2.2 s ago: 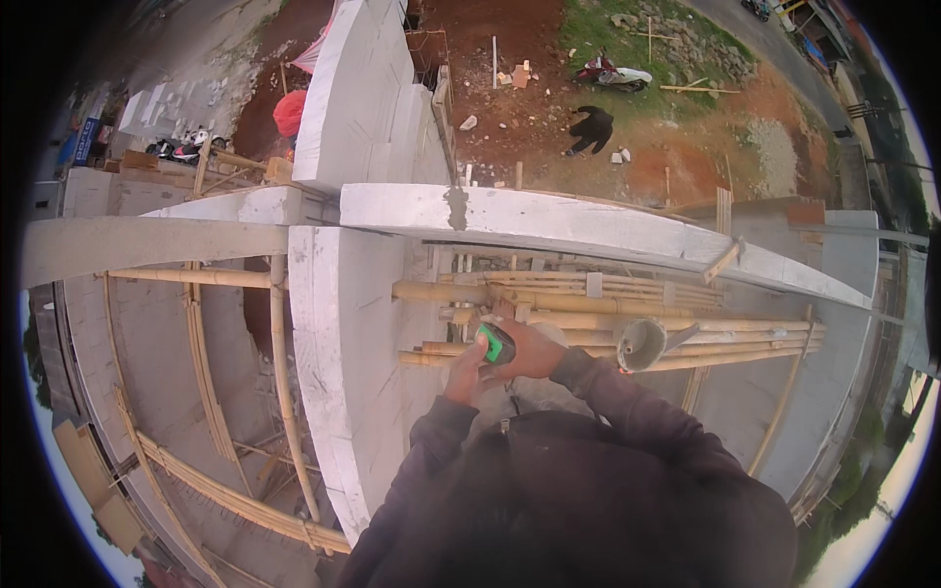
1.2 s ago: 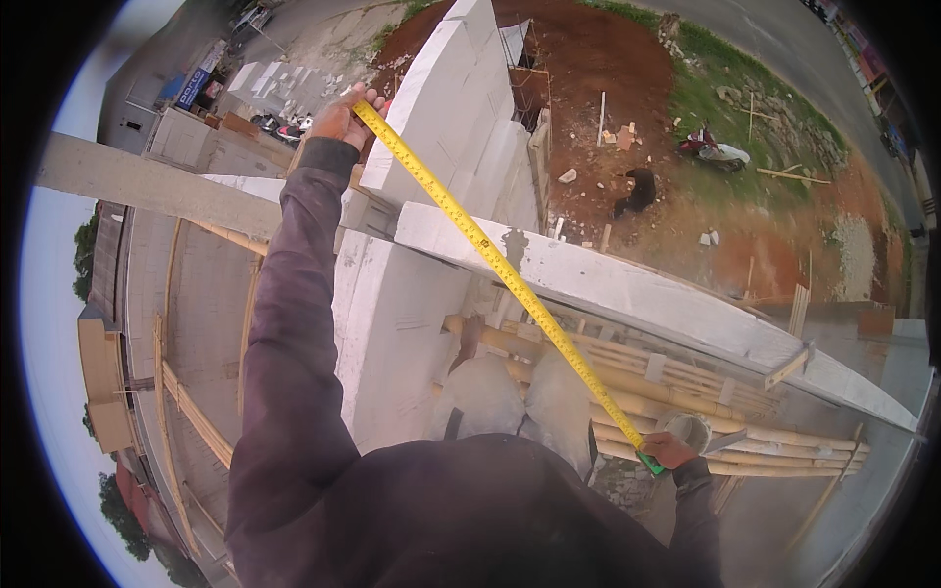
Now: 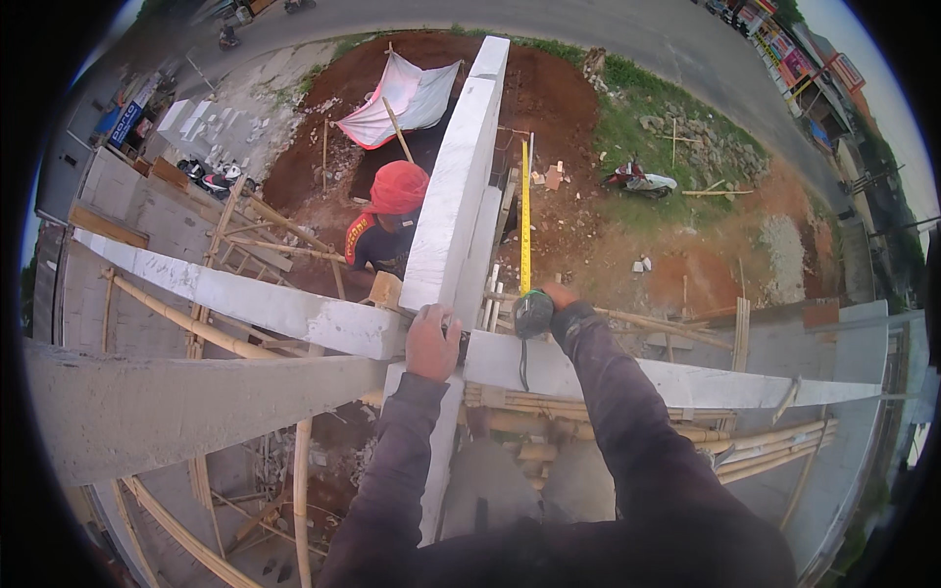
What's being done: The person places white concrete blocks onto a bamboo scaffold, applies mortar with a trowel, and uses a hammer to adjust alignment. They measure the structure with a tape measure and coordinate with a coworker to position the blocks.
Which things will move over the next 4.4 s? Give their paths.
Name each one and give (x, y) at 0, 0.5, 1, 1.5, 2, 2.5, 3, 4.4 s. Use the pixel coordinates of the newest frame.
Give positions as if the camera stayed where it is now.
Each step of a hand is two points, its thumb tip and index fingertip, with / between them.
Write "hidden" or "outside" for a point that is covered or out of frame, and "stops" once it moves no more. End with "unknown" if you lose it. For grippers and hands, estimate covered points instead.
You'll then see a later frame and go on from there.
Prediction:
green and black tape measure: (532, 313) (498, 287) (486, 286) (488, 286) (481, 297) (460, 318) (432, 306) (457, 324)
left hand: (454, 325)/(446, 309) (454, 243)/(433, 212) (453, 245)/(434, 213) (455, 244)/(441, 214) (500, 254)/(505, 258) (461, 289)/(461, 294) (440, 290)/(433, 290) (457, 309)/(449, 308)
right hand: (529, 301)/(525, 304) (496, 268)/(485, 275) (486, 268)/(476, 274) (492, 267)/(482, 269) (500, 263)/(502, 260) (666, 350)/(669, 344) (653, 355)/(657, 354) (660, 359)/(662, 358)

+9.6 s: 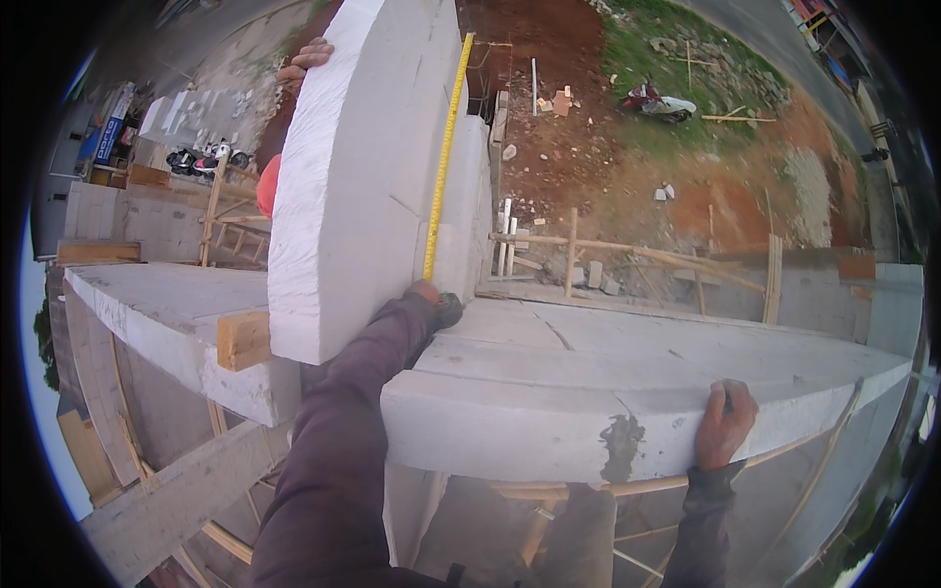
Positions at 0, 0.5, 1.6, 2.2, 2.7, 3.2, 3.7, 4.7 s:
green and black tape measure: (447, 310) (446, 310) (449, 304) (450, 304) (451, 305) (451, 305) (465, 302) hidden
left hand: (435, 297)/(430, 298) (433, 294)/(429, 296) (432, 296)/(427, 296) (434, 293)/(429, 294) (435, 292)/(432, 293) (441, 296)/(434, 296) (453, 293)/(448, 292) unknown
right hand: (718, 391)/(718, 390) (718, 392)/(719, 389) (720, 391)/(720, 389) (720, 391)/(722, 387) (719, 390)/(722, 386) (723, 389)/(724, 389) (733, 382)/(733, 382) (300, 344)/(258, 311)

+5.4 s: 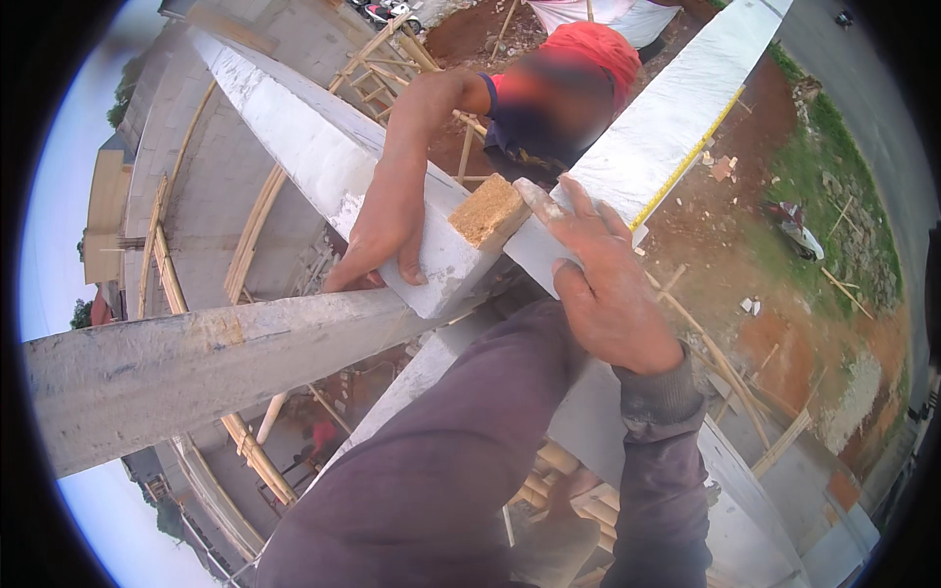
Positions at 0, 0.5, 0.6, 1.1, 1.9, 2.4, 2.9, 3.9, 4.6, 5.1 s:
right hand: (569, 264)/(546, 209) (565, 265)/(540, 206) (563, 274)/(536, 201) (541, 275)/(533, 196) (545, 274)/(534, 200) (558, 275)/(541, 199) (567, 287)/(540, 215) (572, 273)/(554, 189) (549, 280)/(537, 194) (549, 279)/(537, 196)

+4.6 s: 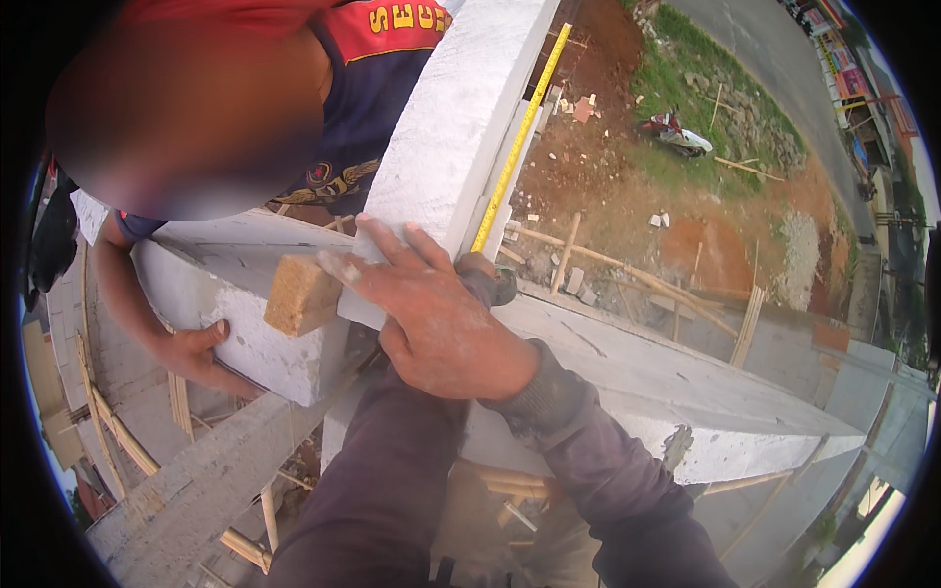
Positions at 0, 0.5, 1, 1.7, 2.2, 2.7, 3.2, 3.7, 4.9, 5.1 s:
green and black tape measure: hidden hidden hidden hidden hidden hidden hidden (496, 258) (710, 489) (684, 502)
right hand: (393, 326)/(337, 252) (392, 326)/(338, 254) (392, 327)/(339, 258) (387, 327)/(339, 257) (388, 327)/(341, 257) (379, 321)/(335, 259) (398, 308)/(373, 244) (654, 515)/(650, 503) (513, 534)/(504, 529) (517, 530)/(510, 524)

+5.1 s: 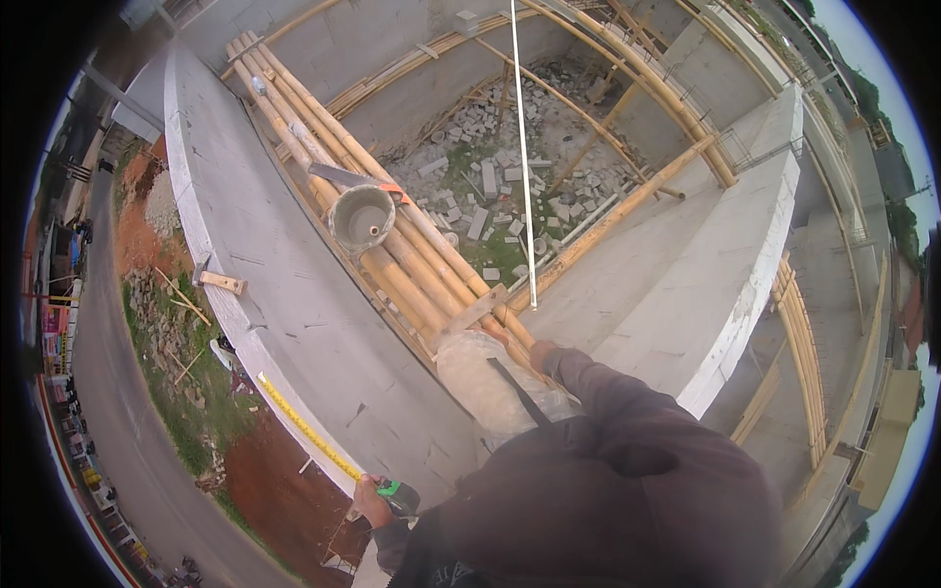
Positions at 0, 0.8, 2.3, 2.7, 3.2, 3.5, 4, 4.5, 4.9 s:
green and black tape measure: (398, 498) (453, 461) (375, 442) (306, 416) (300, 415) stops
left hand: (362, 476)/(375, 479) (432, 436)/(439, 445) (356, 426)/(353, 440) (285, 399)/(282, 413) (277, 403)/(267, 413) (356, 405)/(333, 384) (524, 305)/(506, 269) (506, 323)/(499, 294) (336, 451)/(298, 444)
right hand: (531, 357)/(534, 359) (495, 361)/(506, 353) (533, 334)/(535, 331) (617, 380)/(622, 379) (687, 415)/(694, 407) (656, 407)/(677, 404) (652, 408)/(675, 401) (649, 411)/(664, 398) (645, 406)/(650, 403)

